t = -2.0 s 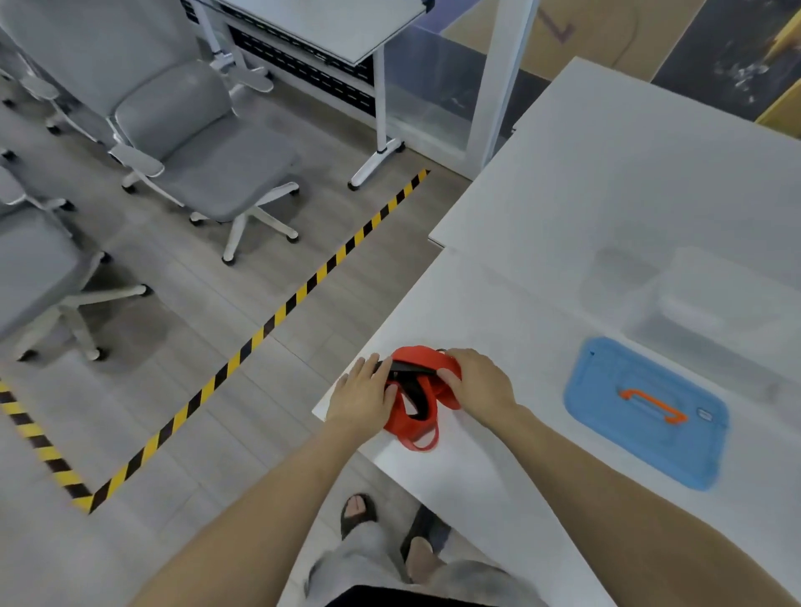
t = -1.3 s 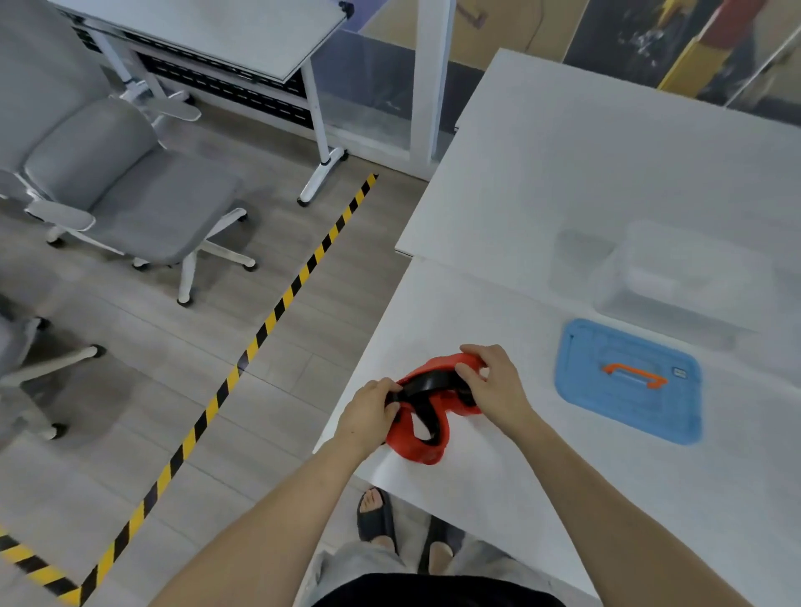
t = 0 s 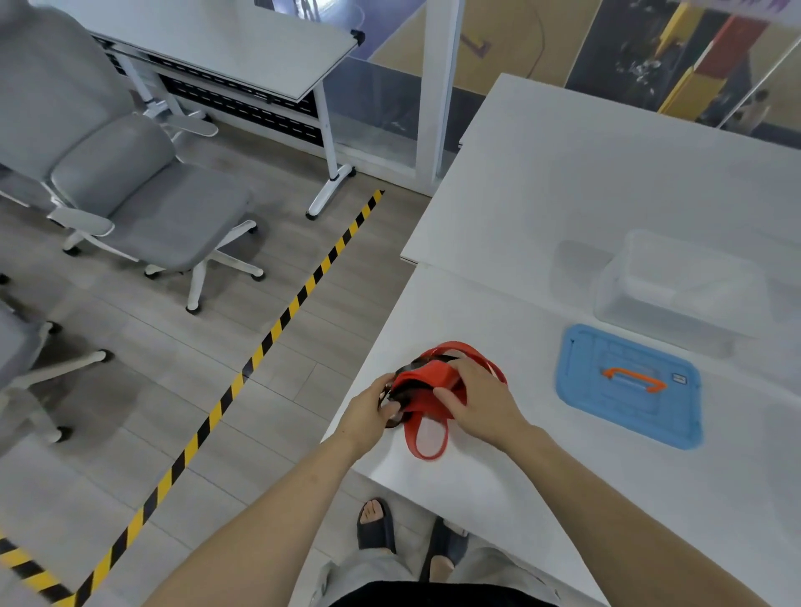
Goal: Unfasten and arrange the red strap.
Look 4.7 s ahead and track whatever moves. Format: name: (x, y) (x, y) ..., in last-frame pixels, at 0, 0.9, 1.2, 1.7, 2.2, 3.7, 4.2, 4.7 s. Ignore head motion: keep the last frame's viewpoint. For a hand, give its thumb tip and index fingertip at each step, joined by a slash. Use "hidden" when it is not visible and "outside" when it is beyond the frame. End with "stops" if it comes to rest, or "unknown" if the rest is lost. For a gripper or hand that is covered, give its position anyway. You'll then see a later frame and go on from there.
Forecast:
red strap: (432, 386) (454, 351) (446, 348) (464, 351) (513, 320) (515, 286) (546, 210) (554, 156)
black strap: (407, 388) (430, 374) (429, 385) (440, 406) (433, 410) (457, 418) (465, 417) (465, 417)
left hand: (398, 400)/(401, 374) (394, 407)/(396, 408) (384, 424)/(401, 410) (430, 382)/(432, 354) (494, 323)/(505, 301) (469, 270)/(492, 275) (460, 335)/(466, 325) (505, 288)/(487, 243)
right hand: (436, 389)/(442, 370) (492, 301)/(486, 304) (491, 321)/(486, 329) (508, 343)/(499, 346) (529, 277)/(527, 284) (519, 237)/(522, 224) (562, 133)/(573, 120) (614, 52)/(621, 42)

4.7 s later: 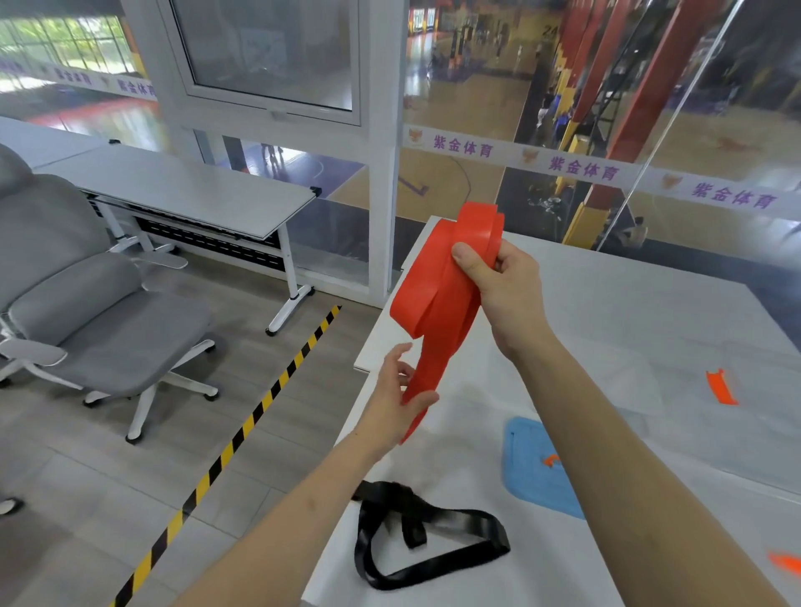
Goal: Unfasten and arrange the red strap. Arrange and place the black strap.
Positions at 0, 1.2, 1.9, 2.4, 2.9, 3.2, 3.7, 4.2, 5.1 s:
red strap: (444, 294) (457, 433) (590, 524) (588, 577) (590, 603) outside stops
black strap: (423, 533) (423, 533) (423, 533) (423, 533) (423, 533) (423, 533) (423, 533) (417, 512) (423, 523)
left hand: (433, 388)/(415, 352) (413, 419)/(431, 404) (550, 512)/(558, 492) (594, 564)/(556, 526) outside/(551, 590) outside/(551, 586) (499, 591)/(492, 553) (381, 519)/(380, 490) (418, 583)/(382, 491)
right hand: (460, 242)/(462, 237) (486, 412)/(468, 406) (608, 547)/(609, 527) outside outside outside outside/(555, 576) (428, 517)/(435, 467) (467, 576)/(445, 497)

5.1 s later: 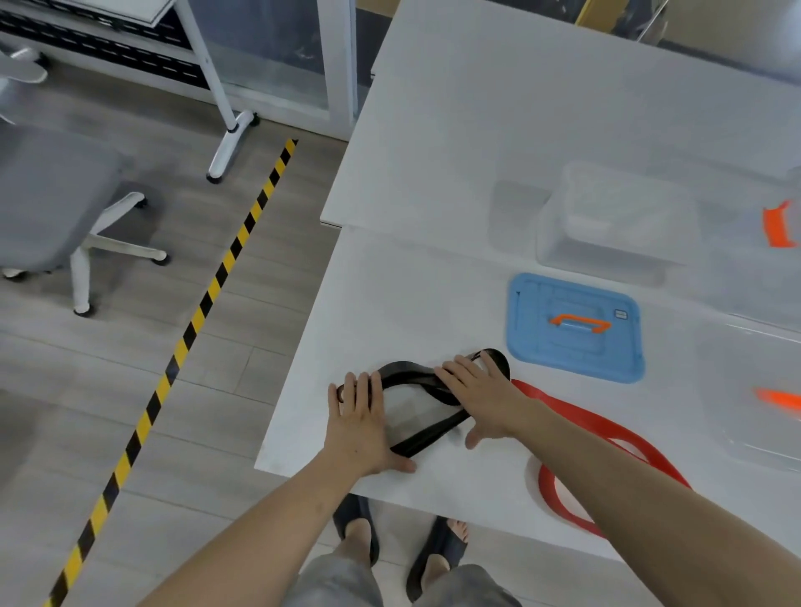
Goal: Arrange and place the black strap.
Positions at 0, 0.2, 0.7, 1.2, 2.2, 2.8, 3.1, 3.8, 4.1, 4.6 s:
black strap: (419, 398) (421, 394) (418, 371) (692, 538) outside outside outside outside stops
left hand: (417, 460)/(370, 371) (394, 455)/(371, 376) (373, 401)/(377, 368) (640, 548)/(655, 520) outside outside outside outside outside/(770, 497) (568, 464)/(552, 432)
right hand: (467, 442)/(442, 369) (459, 400)/(442, 371) (453, 386)/(453, 368) (737, 592)/(744, 558) outside outside outside outside outside (642, 458)/(629, 430)

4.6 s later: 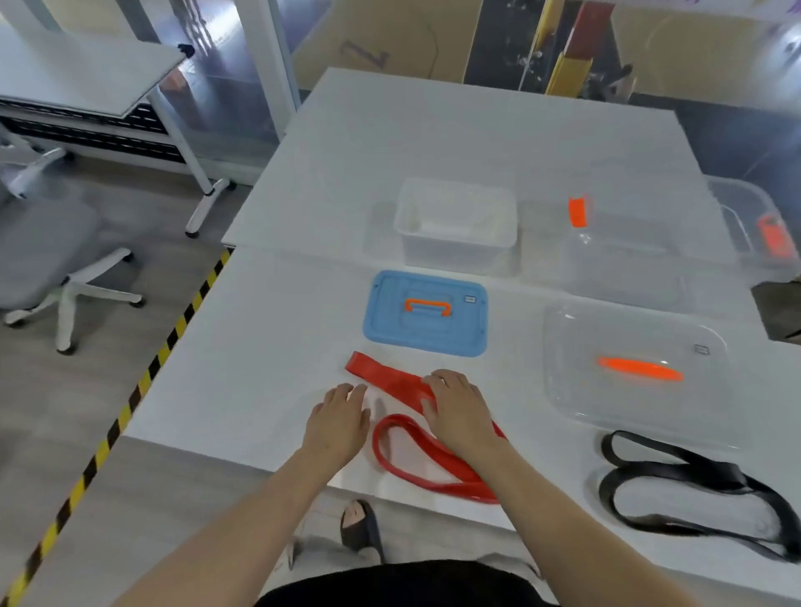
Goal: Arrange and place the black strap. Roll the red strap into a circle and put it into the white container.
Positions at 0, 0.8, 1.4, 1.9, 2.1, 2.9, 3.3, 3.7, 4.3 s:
red strap: (419, 432) (423, 430) (449, 428) (455, 396) (444, 385) (434, 375) (432, 367) (415, 364) (412, 338)
left hand: (365, 409)/(361, 386) (373, 365)/(367, 346) (394, 303)/(402, 265) (359, 269)/(350, 246) (353, 276)/(334, 253) (399, 310)/(408, 248) (381, 275)/(391, 262) (371, 240)/(389, 244) (312, 192)/(344, 201)
right hand: (427, 399)/(426, 380) (401, 397)/(415, 370) (445, 354)/(462, 352) (433, 302)/(453, 282) (430, 294)/(448, 273) (420, 280)/(420, 259) (404, 289)/(416, 269) (391, 303)/(413, 279) (411, 274)/(416, 259)

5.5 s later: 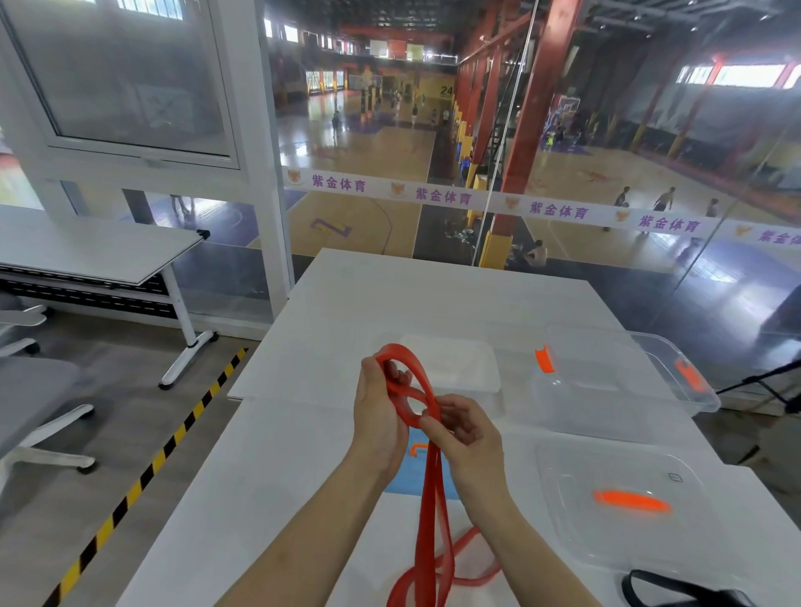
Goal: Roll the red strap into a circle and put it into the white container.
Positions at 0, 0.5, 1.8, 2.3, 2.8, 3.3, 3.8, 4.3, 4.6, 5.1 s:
red strap: (428, 463) (450, 460) (427, 469) (437, 451) (438, 447) (445, 425) (446, 424) (472, 394) (448, 422) (449, 423)
left hand: (370, 355)/(401, 370) (388, 373)/(402, 364) (425, 379)/(442, 364) (399, 367)/(416, 352) (417, 368)/(426, 346) (400, 362)/(416, 350) (419, 361)/(432, 338) (447, 336)/(454, 306) (439, 362)/(441, 338) (421, 344)/(432, 323)
right hand: (424, 418)/(433, 401) (449, 406)/(458, 397) (447, 414)/(460, 391) (450, 411)/(461, 394) (441, 404)/(453, 382) (457, 391)/(470, 370) (442, 398)/(458, 361) (481, 354)/(502, 329) (463, 382)/(477, 361) (459, 392)/(475, 365)

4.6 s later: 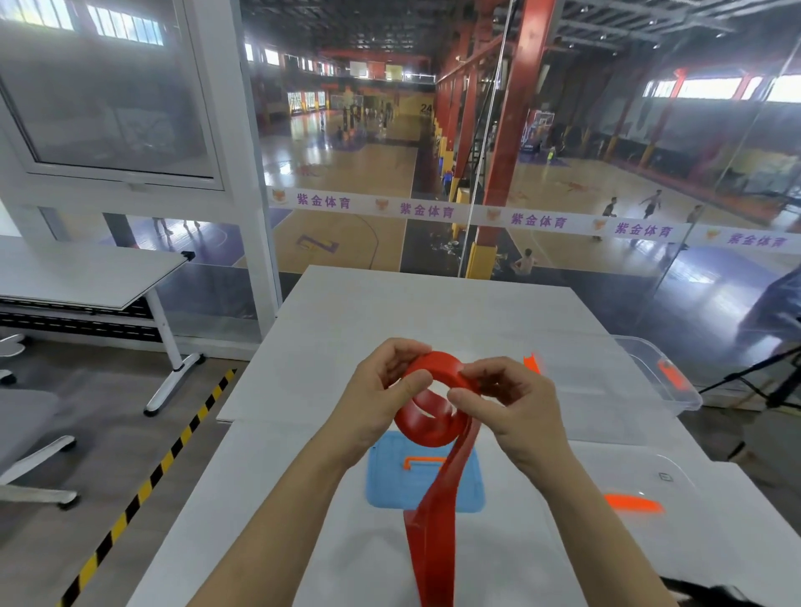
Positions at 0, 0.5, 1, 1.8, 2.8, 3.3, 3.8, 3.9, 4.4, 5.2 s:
red strap: (438, 432) (439, 433) (434, 441) (446, 468) (446, 456) (442, 427) (441, 429) (439, 428) (440, 423) (443, 422)
left hand: (427, 373)/(428, 350) (409, 357)/(418, 336) (422, 382)/(430, 375) (432, 415)/(438, 406) (438, 408)/(439, 393) (407, 375)/(414, 370) (396, 374)/(411, 372) (390, 373)/(410, 371) (400, 381)/(411, 359) (407, 375)/(420, 356)
right hand: (450, 392)/(463, 371) (447, 402)/(462, 375) (444, 412)/(457, 390) (455, 439)/(469, 416) (456, 440)/(470, 402) (460, 426)/(472, 403) (466, 415)/(469, 400) (461, 417)/(464, 399) (463, 414)/(474, 387) (461, 431)/(476, 396)

